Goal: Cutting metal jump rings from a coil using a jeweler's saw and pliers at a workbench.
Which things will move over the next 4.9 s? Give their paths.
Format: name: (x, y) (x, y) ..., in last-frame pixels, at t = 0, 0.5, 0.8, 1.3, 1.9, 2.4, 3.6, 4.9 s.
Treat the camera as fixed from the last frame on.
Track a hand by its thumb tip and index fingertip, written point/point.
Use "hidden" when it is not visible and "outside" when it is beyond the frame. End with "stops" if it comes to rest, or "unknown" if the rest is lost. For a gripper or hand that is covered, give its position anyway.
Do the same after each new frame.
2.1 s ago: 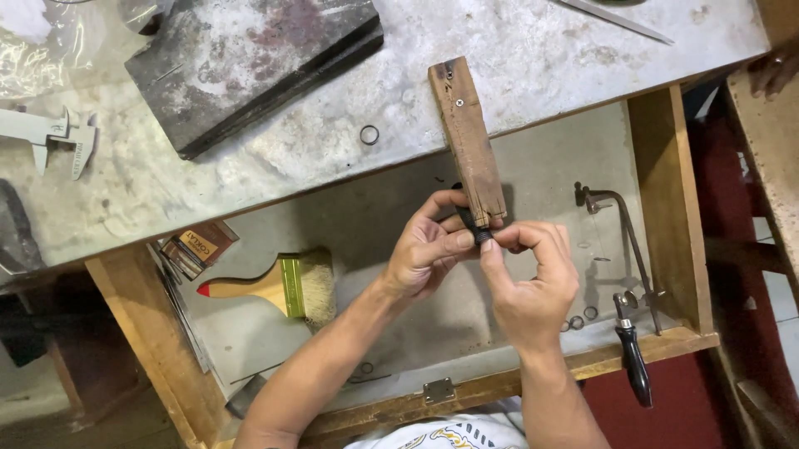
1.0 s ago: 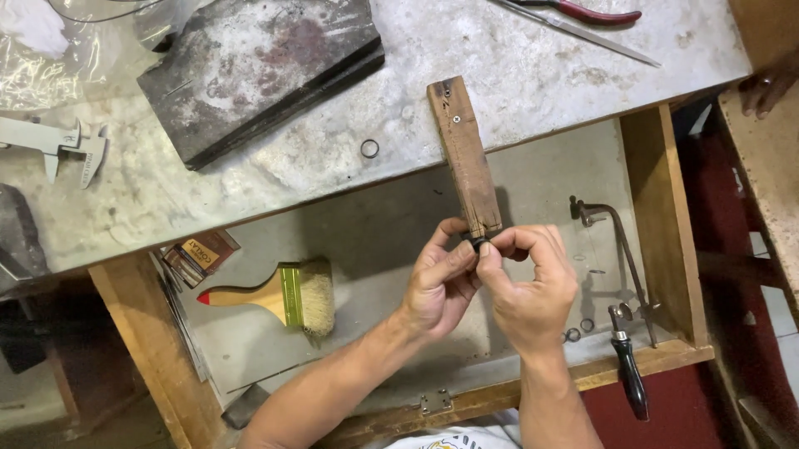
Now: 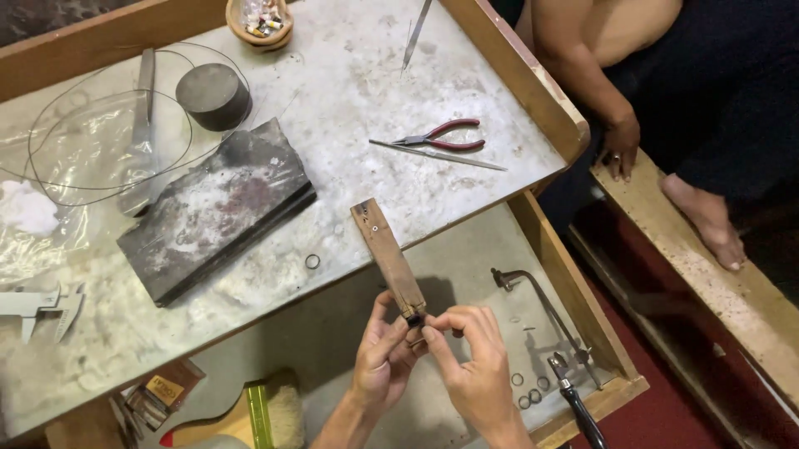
jeweler's saw with black handle: (553, 345) (553, 345) (561, 344) (538, 314) (449, 324) (439, 323) (446, 320) (434, 331)
right hand: (428, 332)/(430, 329) (540, 383)/(560, 361) (565, 397)/(587, 388) (529, 373)/(523, 335) (451, 371)/(450, 339) (448, 365)/(447, 337) (447, 377)/(447, 345) (446, 387)/(449, 349)

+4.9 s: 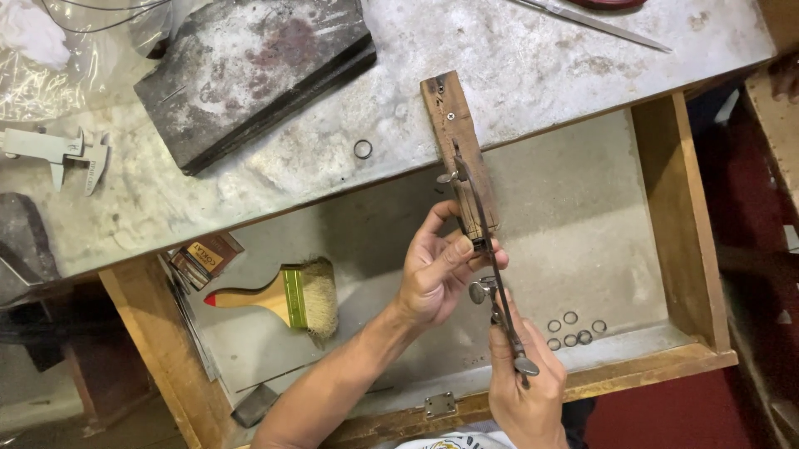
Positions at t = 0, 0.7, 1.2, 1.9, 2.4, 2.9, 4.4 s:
jeweler's saw with black handle: (489, 268) (489, 256) (492, 269) (494, 284) (488, 255) (488, 251) (496, 279)
right hand: (495, 336)/(506, 294) (490, 323)/(500, 281) (494, 338)/(504, 299) (501, 353)/(508, 314) (491, 326)/(501, 288) (491, 326)/(496, 285) (502, 353)/(511, 310)

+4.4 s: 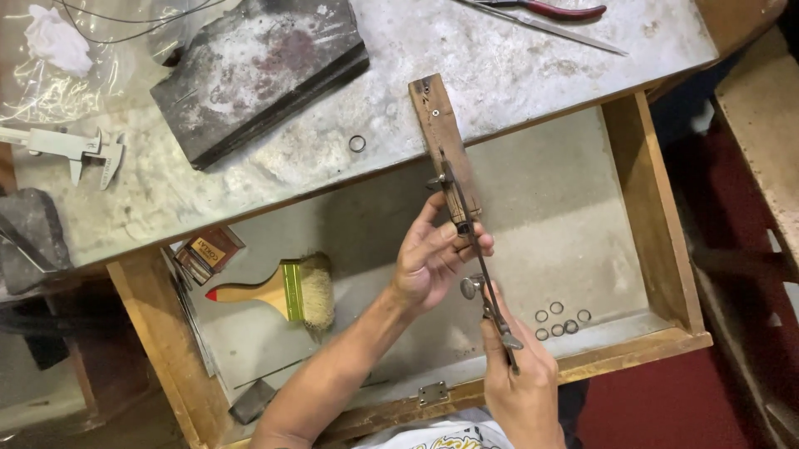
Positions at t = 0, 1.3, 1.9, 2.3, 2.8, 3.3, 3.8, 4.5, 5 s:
jeweler's saw with black handle: (478, 259) (538, 312) (585, 311) (569, 301) (561, 307) (563, 314) (556, 312) (551, 302) (536, 307)
small metal jump ring: hidden (513, 291) (574, 317) (546, 303) (537, 300) (540, 304) (534, 300) (535, 303) (535, 310)
left hand: (454, 231)/(455, 199) (504, 289)/(510, 298) (559, 328)/(566, 317) (536, 303)/(538, 298) (531, 300)/(524, 293) (534, 307)/(526, 299) (529, 304)/(521, 294) (529, 311)/(530, 305) (527, 309)/(508, 296)
right hand: (485, 328)/(492, 288) (530, 370)/(533, 337) (572, 369)/(580, 338) (563, 359)/(563, 325) (552, 364)/(555, 328) (558, 367)/(562, 333) (550, 362)/(552, 327) (548, 363)/(551, 329) (535, 363)/(538, 330)

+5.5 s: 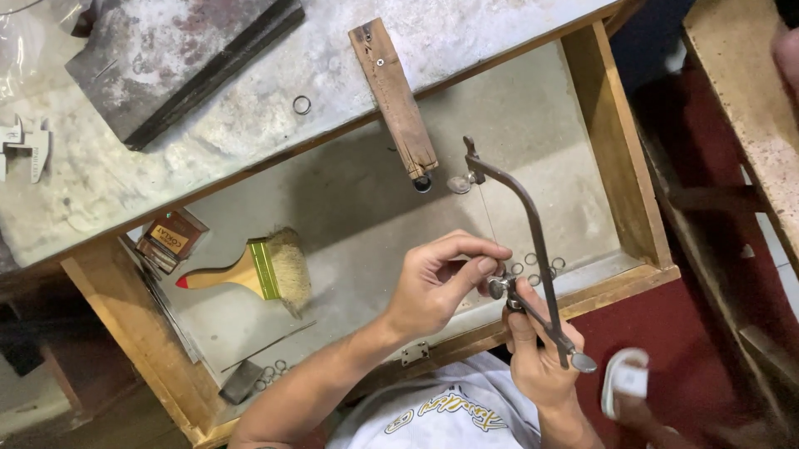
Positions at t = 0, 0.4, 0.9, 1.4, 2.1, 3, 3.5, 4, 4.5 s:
jeweler's saw with black handle: (519, 261) (519, 257) (530, 254) (620, 244) (563, 236) (553, 241) stops
dark wire coil: (422, 183) (422, 183) (422, 183) (422, 183) (422, 183) (433, 194) (454, 268) (468, 281) (471, 286)
small metal jump ring: (501, 266) (497, 261) (492, 236) (558, 245) hidden hidden hidden hidden hidden
small metal jump ring: (301, 105) (301, 105) (301, 105) (301, 105) hidden (395, 212) (426, 241) hidden hidden
left hand: (493, 262)/(507, 254) (493, 258)/(494, 257) (490, 237)/(493, 234) (536, 263)/(550, 244) (316, 124)/(303, 115) (392, 216)/(394, 206) (422, 262)/(425, 252) (434, 281)/(431, 269) (432, 285)/(433, 277)
right hand: (515, 316)/(521, 286) (508, 314)/(516, 283) (518, 309)/(528, 280) (591, 293)/(606, 265) (575, 282)/(583, 262) (428, 204)/(430, 179) (437, 280)/(450, 245) (446, 283)/(452, 250) (449, 288)/(455, 262)

